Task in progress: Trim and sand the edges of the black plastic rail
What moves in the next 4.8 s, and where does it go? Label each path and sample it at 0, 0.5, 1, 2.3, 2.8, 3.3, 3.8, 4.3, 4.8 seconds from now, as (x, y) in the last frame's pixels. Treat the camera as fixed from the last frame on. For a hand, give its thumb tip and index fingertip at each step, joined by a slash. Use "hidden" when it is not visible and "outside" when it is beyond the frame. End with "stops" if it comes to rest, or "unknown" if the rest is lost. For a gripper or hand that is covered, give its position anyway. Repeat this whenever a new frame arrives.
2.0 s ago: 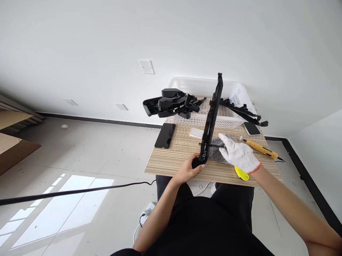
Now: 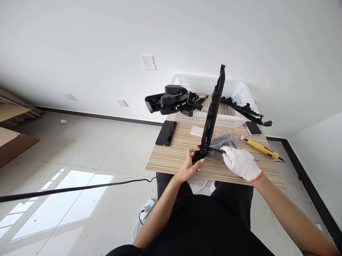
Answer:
black caliper: (220, 151) (220, 151) (219, 149) (223, 140) (223, 140) (225, 136) (228, 126) (227, 129) (230, 122)
right hand: (223, 153)/(222, 149) (224, 153)/(222, 150) (222, 149)/(230, 156) (230, 142)/(227, 139) (228, 137)/(232, 143) (230, 130)/(233, 134) (236, 121)/(236, 115) (230, 123)/(237, 118) (239, 118)/(240, 116)

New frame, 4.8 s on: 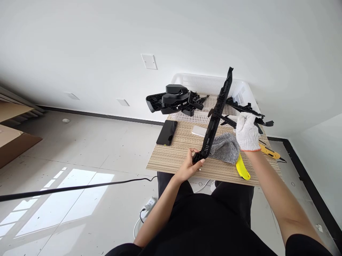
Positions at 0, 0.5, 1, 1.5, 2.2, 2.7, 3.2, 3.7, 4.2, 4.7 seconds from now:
long black plastic rail: (216, 116) (213, 118) (214, 118) (211, 138) (205, 142) (211, 140) (215, 138) (223, 119) (224, 111) (226, 104)
black caliper: (231, 122) (230, 122) (235, 129) (236, 131) (227, 127) (235, 129) (253, 152) (240, 148) stops
bright yellow utility knife: (242, 167) (242, 167) (242, 167) (242, 167) (242, 167) (242, 167) (242, 167) (242, 167) (256, 156) (239, 160)
left hand: (204, 159)/(197, 154) (204, 163)/(196, 157) (204, 162)/(197, 157) (196, 182)/(191, 177) (191, 185)/(184, 183) (195, 185)/(187, 183) (203, 180)/(193, 177) (212, 163)/(206, 155) (212, 155)/(209, 152) (208, 146)/(208, 145)
right hand: (240, 118)/(241, 116) (235, 116)/(244, 113) (244, 127)/(243, 130) (243, 126)/(242, 126) (229, 120)/(239, 121) (234, 130)/(239, 130) (258, 161)/(256, 159) (245, 150)/(252, 146) (247, 161)/(253, 153) (227, 164)/(227, 155)

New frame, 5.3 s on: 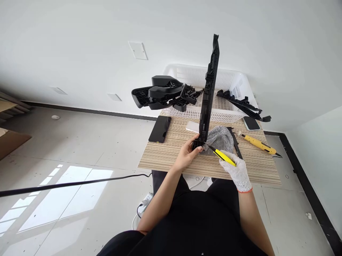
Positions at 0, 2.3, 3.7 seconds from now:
long black plastic rail: (209, 91) (208, 97) (211, 99)
left hand: (201, 146)/(199, 135) (201, 153)/(198, 146) (200, 153)/(197, 146)

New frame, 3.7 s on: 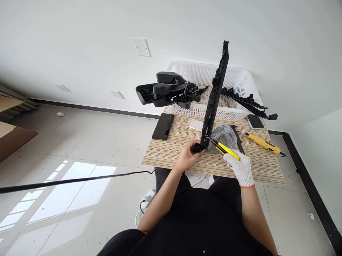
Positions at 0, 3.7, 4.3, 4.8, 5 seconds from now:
bright yellow utility knife: (227, 151) hidden (221, 155) stops

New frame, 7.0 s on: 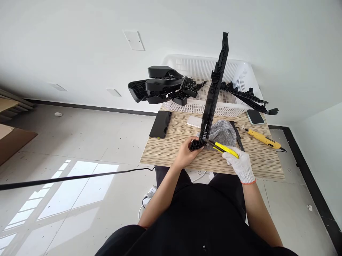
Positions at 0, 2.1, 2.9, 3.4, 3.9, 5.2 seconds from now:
bright yellow utility knife: (226, 149) hidden (222, 155) (222, 154) (223, 152) (226, 146)
left hand: (203, 148)/(200, 141) (203, 149)/(199, 142) (203, 148)/(199, 142) (202, 149)/(199, 141) (205, 150)/(200, 142) (204, 137)/(201, 139)

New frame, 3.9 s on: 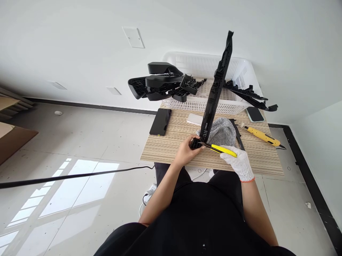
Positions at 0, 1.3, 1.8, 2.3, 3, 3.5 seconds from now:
long black plastic rail: (216, 88) (219, 88) (217, 89) (215, 89) (209, 90) (205, 100)
bright yellow utility knife: (223, 149) (226, 143) (225, 143) (225, 143) (229, 142) (230, 142)
left hand: (205, 147)/(200, 139) (204, 134)/(201, 136) (196, 130)/(195, 135) (194, 130)/(195, 133) (206, 138)/(201, 138) (205, 135)/(202, 136)
right hand: (220, 153)/(220, 146) (223, 146)/(223, 144) (222, 146)/(223, 143) (222, 146)/(223, 143) (226, 145)/(226, 143) (226, 146)/(227, 143)

